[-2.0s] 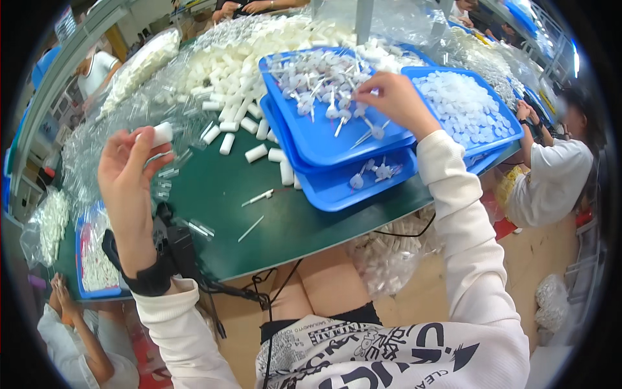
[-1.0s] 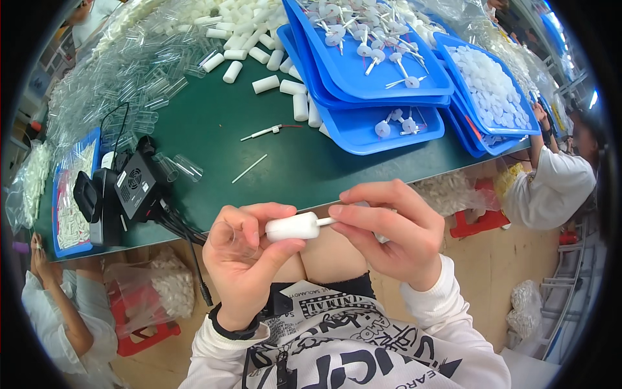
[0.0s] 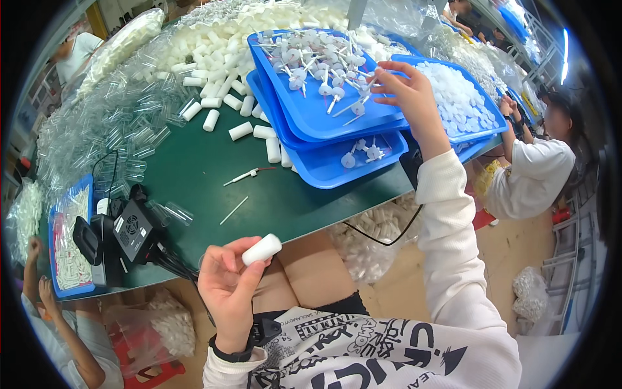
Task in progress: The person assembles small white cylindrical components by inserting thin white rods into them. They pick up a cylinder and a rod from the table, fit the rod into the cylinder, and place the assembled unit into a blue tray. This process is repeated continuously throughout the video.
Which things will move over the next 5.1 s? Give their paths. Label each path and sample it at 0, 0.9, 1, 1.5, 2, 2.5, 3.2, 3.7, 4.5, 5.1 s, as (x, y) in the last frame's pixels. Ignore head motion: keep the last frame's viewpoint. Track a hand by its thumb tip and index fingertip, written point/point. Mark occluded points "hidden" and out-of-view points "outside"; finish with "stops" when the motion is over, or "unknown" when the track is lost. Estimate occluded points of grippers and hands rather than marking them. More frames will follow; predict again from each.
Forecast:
white foam cylinder: (261, 250) (292, 258) (310, 263) (307, 266) (311, 269) (326, 246) (313, 254) (309, 267) (321, 273) (325, 284)
clear plastic tube: (220, 272) (247, 290) (248, 290) (253, 295) (259, 277) (301, 257) (310, 256) (309, 267) (321, 273) (325, 284)
round cap with white rod and wire: (370, 88) (342, 233) (335, 251) (334, 260) (336, 266) (350, 240) (333, 247) (328, 258) (331, 268) (331, 277)
left hand: (259, 263)/(232, 266) (290, 269)/(266, 281) (292, 271)/(279, 289) (303, 276)/(269, 283) (309, 277)/(277, 275) (316, 266)/(296, 257) (317, 271)/(300, 257) (317, 277)/(312, 246) (316, 285)/(318, 259) (312, 295)/(318, 268)
right hand: (381, 70)/(378, 68) (342, 249)/(346, 221) (338, 257)/(342, 233) (331, 272)/(340, 254) (331, 277)/(336, 256) (338, 246)/(338, 232) (328, 257)/(325, 239) (337, 270)/(328, 246) (343, 273)/(336, 258) (337, 280)/(330, 268)

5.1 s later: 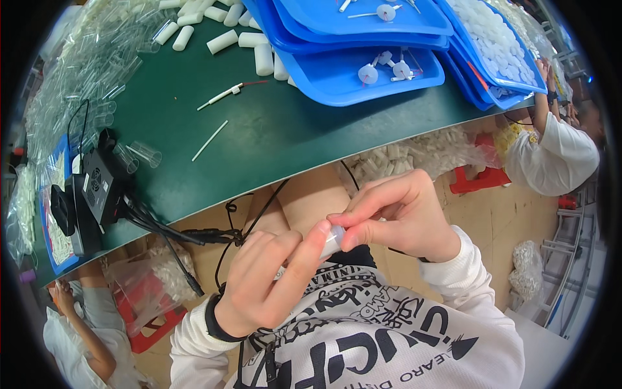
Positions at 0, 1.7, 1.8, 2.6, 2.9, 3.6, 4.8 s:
white foam cylinder: (328, 245) (303, 219) (299, 217) (296, 210) (297, 211) (302, 205) (302, 196)
clear plastic tube: (328, 245) (303, 219) (299, 217) (296, 210) (297, 211) (302, 205) (302, 196)
round cap with white rod and wire: (337, 235) (310, 206) (303, 201) (295, 196) (295, 197) (297, 192) (297, 186)
left hand: (310, 256)/(320, 224) (298, 231)/(296, 203) (295, 226)/(297, 201) (285, 219)/(289, 197) (286, 218)/(292, 200) (291, 213)/(298, 193) (290, 200)/(294, 189)
right hand: (345, 242)/(336, 224) (317, 210)/(321, 173) (315, 201)/(324, 162) (295, 228)/(281, 231) (302, 221)/(287, 238) (304, 222)/(303, 226) (307, 202)/(285, 205)

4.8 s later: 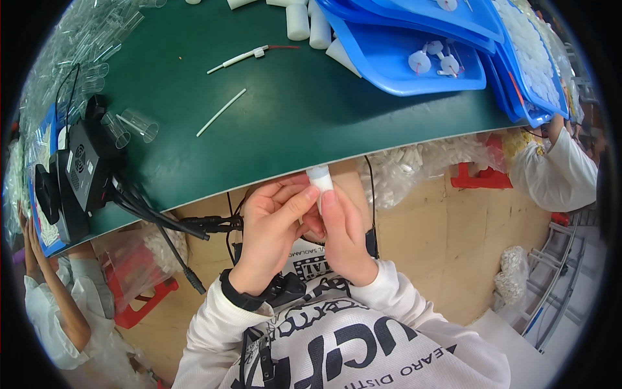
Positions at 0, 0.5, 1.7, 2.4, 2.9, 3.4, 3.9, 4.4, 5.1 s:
white foam cylinder: (322, 185) (318, 195) (317, 186) (328, 261) (328, 265) (338, 231) (349, 216) (357, 203) hidden
clear plastic tube: (322, 185) (318, 195) (317, 186) (330, 261) (331, 265) (341, 231) (352, 217) (360, 204) hidden
round cap with white rod and wire: (318, 172) (318, 185) (314, 173) (355, 251) (368, 255) (370, 231) (378, 222) (382, 211) hidden
left hand: (309, 189)/(313, 175) (303, 199)/(302, 186) (306, 198)/(307, 177) (333, 268)/(336, 282) (327, 276)/(285, 265) (326, 243)/(303, 228) (333, 228)/(320, 214) (339, 207)/(336, 188) (336, 257)/(355, 197)
right hand: (328, 193)/(301, 192) (321, 204)/(291, 192) (324, 203)/(305, 200) (356, 273)/(348, 230) (360, 269)/(368, 237) (364, 246)/(380, 221) (370, 237)/(384, 218) (378, 227)/(389, 203) (406, 151)/(408, 144)

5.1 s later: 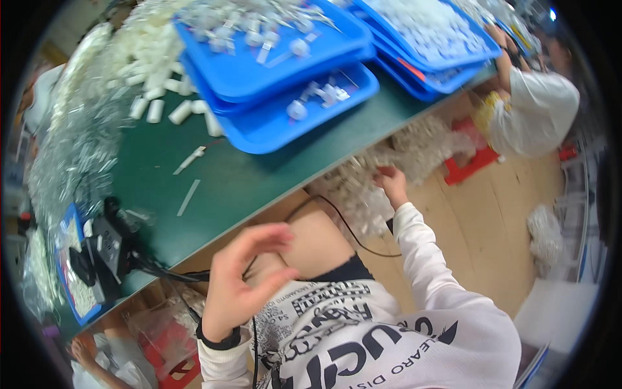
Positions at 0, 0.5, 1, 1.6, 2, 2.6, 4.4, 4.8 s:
white foam cylinder: (155, 111) (155, 111) (155, 111) (153, 73) (158, 258) (226, 242) (243, 228) (249, 233)
clear plastic tube: (136, 218) (133, 185) (133, 155) (122, 199) (115, 273) (173, 250) (201, 266) (203, 267)
round cap with white rod and wire: (299, 48) (299, 48) (299, 48) (299, 48) (299, 48) (312, 50) (301, 195) (311, 202)
left hand: (288, 274)/(285, 226) (146, 181)/(136, 169) (140, 170)/(138, 168) (153, 81)/(141, 83) (171, 270)/(137, 270) (228, 252)/(207, 259) (253, 239)/(225, 261) (254, 242)/(224, 263)
right hand: (377, 176)/(378, 168) (382, 178)/(389, 171) (366, 177)/(361, 172) (329, 20)/(326, 8) (336, 18)/(324, 8) (318, 45)/(329, 35) (307, 216)/(285, 162) (318, 218)/(290, 180)

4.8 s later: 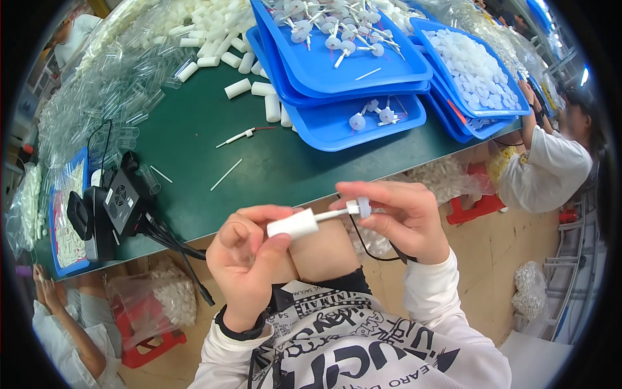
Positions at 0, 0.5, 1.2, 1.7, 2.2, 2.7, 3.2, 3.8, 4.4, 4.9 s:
white foam cylinder: (293, 226) (301, 230) (314, 238) (345, 214) (337, 224) (336, 230) (329, 228) (310, 251) (303, 260) (299, 260)
clear plastic tube: (236, 251) (232, 260) (256, 258) (298, 230) (305, 237) (305, 238) (307, 235) (309, 250) (302, 258) (300, 259)
round cap with white rod and wire: (362, 207) (366, 207) (342, 234) (379, 212) (368, 214) (359, 216) (351, 218) (333, 242) (324, 251) (322, 252)
left hand: (291, 235)/(256, 251) (293, 241)/(252, 252) (314, 247)/(271, 250) (313, 242)/(288, 227) (324, 249)/(293, 234) (323, 247)/(291, 234) (316, 243)/(292, 229) (318, 263)/(306, 241) (311, 271)/(297, 242) (307, 265)/(302, 245)
right hand: (358, 224)/(343, 183) (367, 227)/(345, 183) (344, 246)/(337, 217) (366, 222)/(357, 190) (362, 227)/(349, 214) (356, 234)/(341, 228) (340, 237)/(330, 211) (335, 252)/(326, 227) (330, 260)/(323, 236) (326, 269)/(319, 240)

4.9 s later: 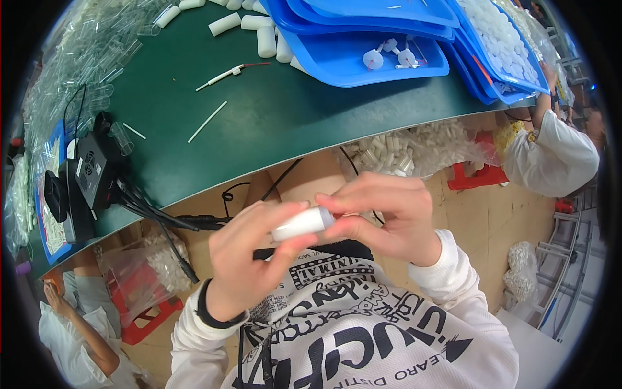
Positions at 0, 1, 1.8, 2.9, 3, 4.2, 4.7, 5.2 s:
white foam cylinder: (297, 226) (303, 231) (306, 202) (296, 195) (295, 194) (288, 202) (289, 213) (311, 221)
clear plastic tube: (299, 226) (305, 231) (306, 202) (296, 195) (295, 194) (288, 202) (289, 213) (314, 221)
round cap with white rod and wire: (327, 217) (328, 226) (295, 188) (288, 188) (289, 187) (287, 191) (305, 207) (339, 215)
left hand: (308, 233)/(303, 208) (310, 238)/(315, 218) (294, 209)/(305, 206) (278, 193)/(303, 191) (278, 193)/(303, 191) (280, 198)/(282, 193) (303, 219)/(278, 202) (306, 235)/(274, 219)
right hand: (332, 239)/(324, 202) (338, 229)/(329, 210) (307, 216)/(291, 228) (296, 195)/(284, 219) (295, 195)/(284, 219) (301, 193)/(272, 226) (356, 167)/(331, 171) (346, 229)/(343, 203)

